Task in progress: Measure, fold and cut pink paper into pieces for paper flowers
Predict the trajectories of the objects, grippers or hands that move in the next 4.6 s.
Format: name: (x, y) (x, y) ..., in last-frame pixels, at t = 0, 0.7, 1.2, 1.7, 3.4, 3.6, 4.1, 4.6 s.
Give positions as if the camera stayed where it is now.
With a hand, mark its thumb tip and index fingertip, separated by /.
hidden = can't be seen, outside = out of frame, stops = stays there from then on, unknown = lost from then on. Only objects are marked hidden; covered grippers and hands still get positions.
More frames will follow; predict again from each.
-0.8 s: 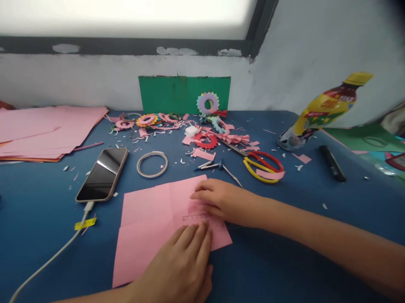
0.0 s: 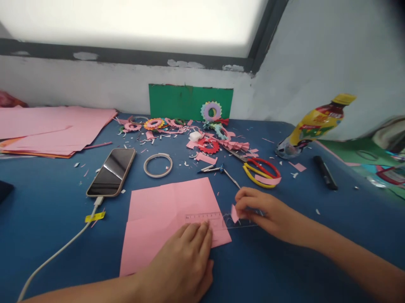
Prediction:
clear plastic ruler: (220, 221) (241, 241) (223, 225) (220, 226) (42, 166) stops
small pink paper square: (235, 214) (204, 244) (206, 242) (206, 242) (193, 198) (199, 195) (201, 194) (201, 201)
left hand: (213, 260)/(217, 232) (193, 257)/(199, 234) unknown
right hand: (241, 211)/(240, 219) (216, 253)/(216, 254) (248, 241)/(240, 209) (247, 232)/(237, 213) (186, 212)/(180, 194) (206, 190)/(205, 191) (210, 196)/(203, 197) (213, 205)/(204, 205)

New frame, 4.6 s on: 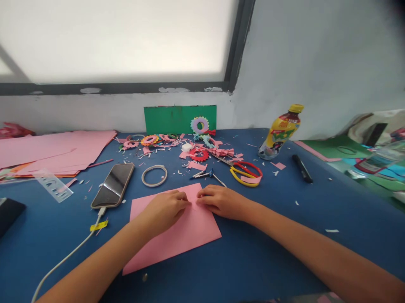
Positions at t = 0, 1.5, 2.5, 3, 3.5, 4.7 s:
left hand: (185, 207)/(193, 210) (191, 199)/(193, 191) (186, 203)/(194, 205) (188, 207)/(196, 212) (189, 212)/(196, 212) (192, 206)/(196, 208)
right hand: (204, 205)/(197, 207) (205, 199)/(196, 193) (204, 202)/(196, 203) (205, 206)/(196, 209) stops

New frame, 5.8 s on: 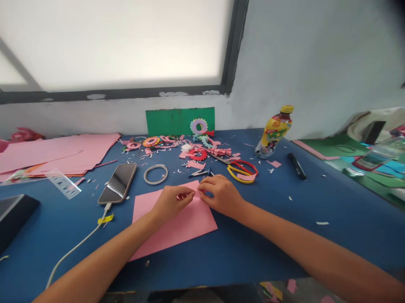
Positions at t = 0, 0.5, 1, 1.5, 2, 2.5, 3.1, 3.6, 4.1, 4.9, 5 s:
small pink paper square: (197, 195) (196, 186) (197, 188) (198, 203) (201, 204) (205, 207) stops
left hand: (193, 194)/(194, 202) (188, 189)/(189, 192) (192, 190)/(193, 190) (192, 196)/(195, 201) (194, 203)/(194, 208) (192, 205)/(196, 206) (195, 205)/(201, 205) (195, 206)/(200, 207) (194, 206)/(191, 210) (190, 207)/(202, 207) (191, 207)/(203, 207)
right hand: (200, 192)/(199, 194) (212, 179)/(209, 181) (201, 191)/(200, 195) (205, 204)/(212, 208) (204, 200)/(193, 199) (205, 200)/(202, 202) (210, 201)/(203, 203) stops

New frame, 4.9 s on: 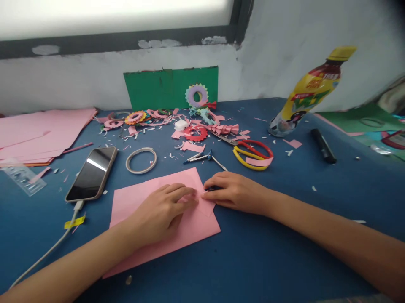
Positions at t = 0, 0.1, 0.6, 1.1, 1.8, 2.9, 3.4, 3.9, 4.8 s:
left hand: (183, 205)/(200, 204) (184, 207)/(200, 204) (184, 210)/(201, 202) (178, 206)/(196, 205) (196, 204)/(191, 209) (192, 223)/(204, 218) (191, 232)/(200, 230) (188, 237)/(201, 234) (185, 242)/(204, 235)
right hand: (211, 199)/(203, 199) (211, 199)/(204, 198) (212, 199)/(203, 198) (216, 200)/(203, 196) (209, 210)/(198, 200) (211, 208)/(208, 210) (215, 211)/(214, 212) (203, 203)/(207, 203) (203, 203)/(208, 202)

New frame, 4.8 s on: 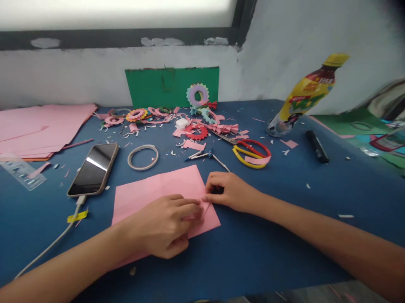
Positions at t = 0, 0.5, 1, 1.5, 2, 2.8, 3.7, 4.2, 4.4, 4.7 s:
small pink paper square: (205, 207) (205, 206) (206, 201) (206, 197) (207, 199) (205, 202) (201, 204) (202, 209) (205, 210) (206, 208)
left hand: (188, 234)/(205, 228) (189, 231)/(208, 224) (191, 235)/(206, 225) (183, 234)/(210, 227) (191, 236)/(209, 220) (183, 231)/(202, 220) (197, 205)/(199, 202) (195, 213)/(197, 215) (199, 213)/(194, 219) (195, 209)/(199, 199)
right hand: (204, 199)/(209, 198) (204, 198)/(209, 198) (207, 206)/(206, 195) (211, 198)/(212, 194) (214, 203)/(211, 195) (210, 200)/(201, 200) (207, 200)/(205, 202) (210, 206)/(207, 207) (211, 205)/(209, 209) (210, 199)/(198, 199)

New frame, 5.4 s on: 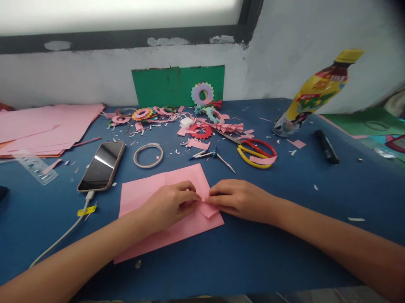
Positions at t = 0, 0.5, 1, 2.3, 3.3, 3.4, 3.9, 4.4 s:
small pink paper square: (208, 208) (209, 207) (208, 207) (210, 205) (205, 200) stops
left hand: (195, 203)/(203, 203) (192, 205)/(194, 207) (194, 212)/(194, 210) (197, 209)/(196, 209) (190, 220)/(204, 220) (191, 221)/(206, 218) (198, 231)/(208, 212) (198, 236)/(202, 218)
right hand: (214, 206)/(208, 206) (216, 207)/(210, 207) (216, 207)/(210, 207) (216, 221)/(214, 200) (210, 201)/(209, 203) (207, 195)/(207, 198) (208, 195)/(210, 197) (208, 194)/(211, 197)

